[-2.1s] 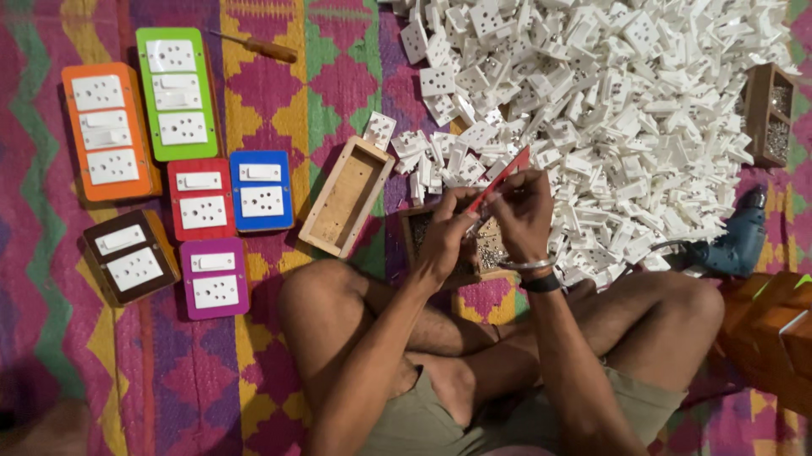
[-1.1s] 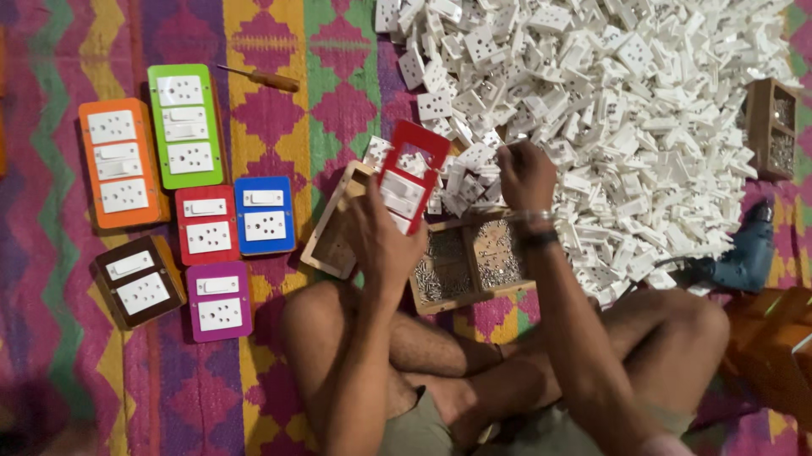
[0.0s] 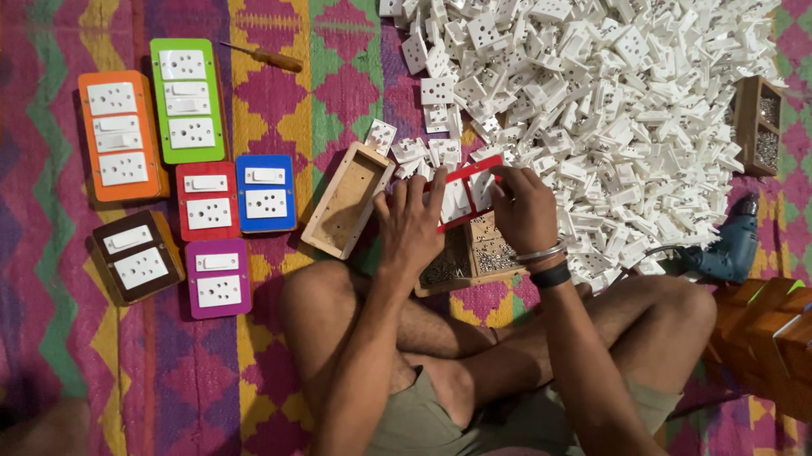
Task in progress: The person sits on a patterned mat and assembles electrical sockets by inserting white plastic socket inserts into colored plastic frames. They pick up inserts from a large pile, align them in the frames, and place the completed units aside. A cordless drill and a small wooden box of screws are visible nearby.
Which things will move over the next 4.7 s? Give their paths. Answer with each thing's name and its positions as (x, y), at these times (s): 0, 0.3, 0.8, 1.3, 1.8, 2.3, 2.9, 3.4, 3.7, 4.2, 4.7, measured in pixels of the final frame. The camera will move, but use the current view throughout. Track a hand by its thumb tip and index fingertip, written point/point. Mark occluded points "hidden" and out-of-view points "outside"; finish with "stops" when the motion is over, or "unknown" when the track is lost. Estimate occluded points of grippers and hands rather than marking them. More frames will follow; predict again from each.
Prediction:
red switchboard faceplate: (454, 198) (455, 198) (446, 183) (447, 192) (454, 196) (451, 196) (452, 191) (453, 197) (454, 194) (445, 186) (454, 193)
white socket insert: (485, 187) (481, 187) (468, 170) (469, 179) (476, 186) (475, 184) (473, 177) (473, 183) (475, 182) (464, 171) (476, 180)
left hand: (429, 228)/(439, 169) (426, 227)/(439, 170) (430, 210)/(423, 159) (428, 217)/(427, 163) (434, 225)/(433, 168) (435, 227)/(435, 170) (443, 217)/(431, 167) (438, 220)/(431, 169) (431, 225)/(434, 171) (436, 208)/(421, 162) (435, 222)/(433, 169)
right hand: (493, 186)/(494, 168) (487, 191)/(490, 181) (446, 268)/(448, 243) (446, 270)/(445, 265) (493, 206)/(490, 201) (485, 196)/(491, 197) (484, 197)/(490, 196) (487, 197)/(492, 187) (486, 200)/(493, 190) (445, 263)/(447, 250) (450, 261)/(450, 253)

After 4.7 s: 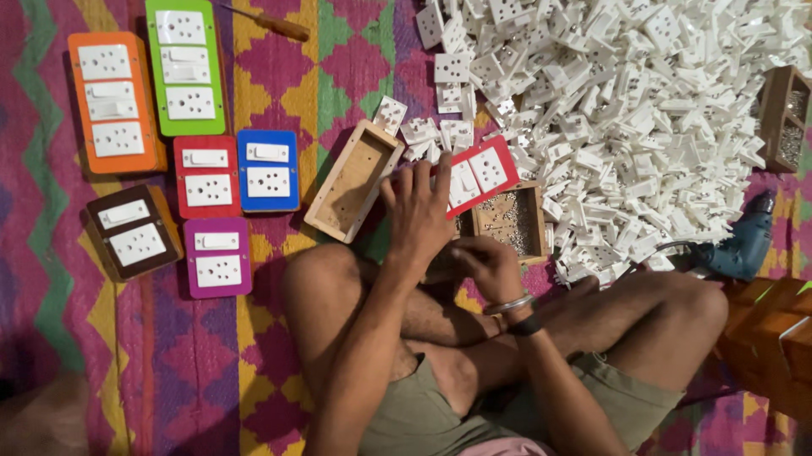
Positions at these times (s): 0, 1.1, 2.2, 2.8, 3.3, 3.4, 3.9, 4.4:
white socket insert: (488, 168) (501, 180) (466, 154) (473, 154) (482, 157) (480, 159) stops
left hand: (442, 211)/(443, 156) (454, 218)/(455, 162) (448, 199)/(447, 155) (447, 198)/(475, 187) (458, 206)/(460, 153) (458, 205)/(461, 152) (454, 204)/(459, 152) (449, 197)/(472, 175)
right hand: (457, 251)/(457, 243) (514, 160)/(522, 145) (489, 248)/(484, 239) (498, 245)/(494, 243) (512, 171)/(507, 168) (507, 165)/(499, 162) (500, 164)/(495, 162) (496, 162)/(500, 161)

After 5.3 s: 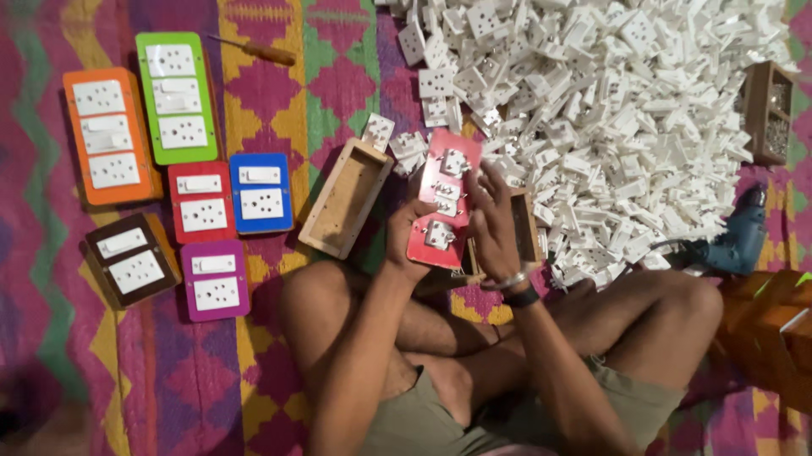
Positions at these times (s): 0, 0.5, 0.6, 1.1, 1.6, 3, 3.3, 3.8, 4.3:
red switchboard faceplate: (445, 199) (455, 195) (449, 200) (454, 202) (452, 197) (466, 213) stops
white socket insert: (453, 163) (465, 159) (458, 165) (463, 167) (461, 163) (485, 189) stops
left hand: (433, 205)/(456, 193) (437, 204)/(462, 193) (438, 204)/(459, 189) (440, 206)/(464, 192) (441, 202)/(453, 175) (469, 228)/(476, 176) stops
right hand: (478, 211)/(478, 170) (494, 212)/(486, 176) (500, 205)/(483, 178) (510, 199)/(490, 177) (490, 255)/(486, 246) (495, 184)/(492, 177) (496, 181)/(494, 174) (483, 183)/(489, 177) (491, 170)/(502, 168)

